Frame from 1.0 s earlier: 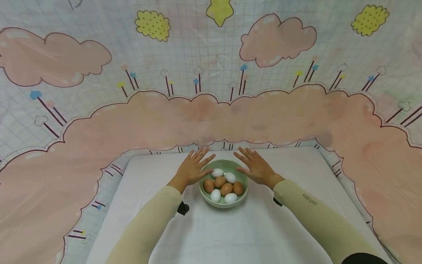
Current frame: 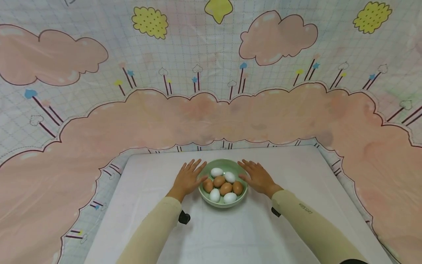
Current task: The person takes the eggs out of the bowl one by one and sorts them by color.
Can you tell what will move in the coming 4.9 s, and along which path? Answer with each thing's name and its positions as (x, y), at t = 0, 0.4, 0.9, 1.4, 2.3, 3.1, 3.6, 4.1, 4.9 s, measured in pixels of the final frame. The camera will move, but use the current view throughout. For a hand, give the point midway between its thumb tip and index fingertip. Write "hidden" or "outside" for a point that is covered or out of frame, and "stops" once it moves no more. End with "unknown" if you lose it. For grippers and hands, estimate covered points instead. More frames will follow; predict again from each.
brown egg: (237, 188) (237, 188) (237, 188) (237, 188) (237, 188) (236, 187) (232, 184) stops
right hand: (234, 169) (235, 172) (236, 172) (238, 171) (240, 174) (231, 180) (226, 183) stops

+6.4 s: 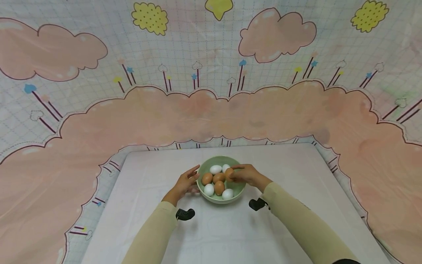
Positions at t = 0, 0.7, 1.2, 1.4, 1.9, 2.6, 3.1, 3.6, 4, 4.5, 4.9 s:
brown egg: (229, 175) (243, 170) (254, 168) (259, 169) (262, 173) stops
right hand: (226, 172) (238, 167) (251, 165) (255, 165) (258, 171) (258, 172) (257, 172) (258, 171) (259, 166) (239, 166) (225, 172)

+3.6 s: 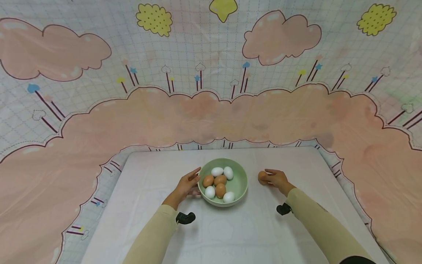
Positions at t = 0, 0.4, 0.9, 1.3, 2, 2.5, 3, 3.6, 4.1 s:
right hand: (259, 174) (261, 169) (240, 169) (227, 174) (216, 183) stops

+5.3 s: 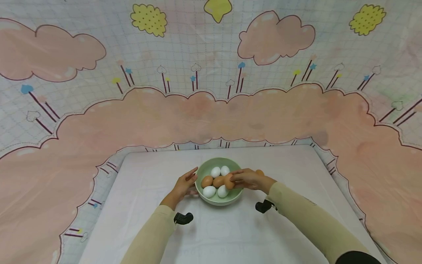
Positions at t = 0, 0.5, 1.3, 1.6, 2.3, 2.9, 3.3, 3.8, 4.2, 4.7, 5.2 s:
brown egg: (229, 181) (239, 177) (263, 175) (270, 174) stops
right hand: (226, 176) (235, 173) (260, 170) (266, 168) (268, 169) (266, 171) (265, 171) (268, 168) (252, 160) (222, 168) (214, 179)

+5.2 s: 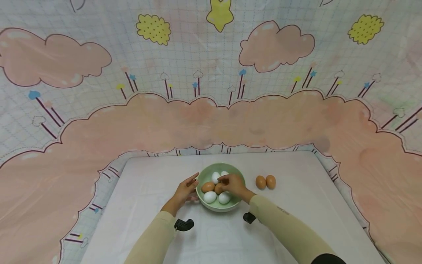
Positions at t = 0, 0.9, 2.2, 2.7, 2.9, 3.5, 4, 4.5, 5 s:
brown egg: (220, 188) (219, 189) (221, 188) (223, 185) (226, 183) (243, 176) (252, 175) (262, 176) (274, 174)
right hand: (215, 184) (213, 187) (215, 181) (217, 180) (221, 178) (237, 171) (247, 170) (257, 171) (268, 171)

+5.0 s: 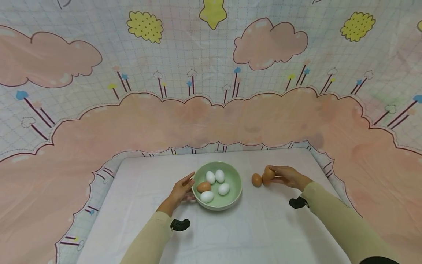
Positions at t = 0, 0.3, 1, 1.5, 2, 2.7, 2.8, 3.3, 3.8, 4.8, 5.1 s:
brown egg: (270, 172) (276, 173) (277, 178) stops
right hand: (263, 169) (270, 169) (272, 173) (272, 175) (272, 175) (253, 161) (242, 161) (202, 177) (197, 184) stops

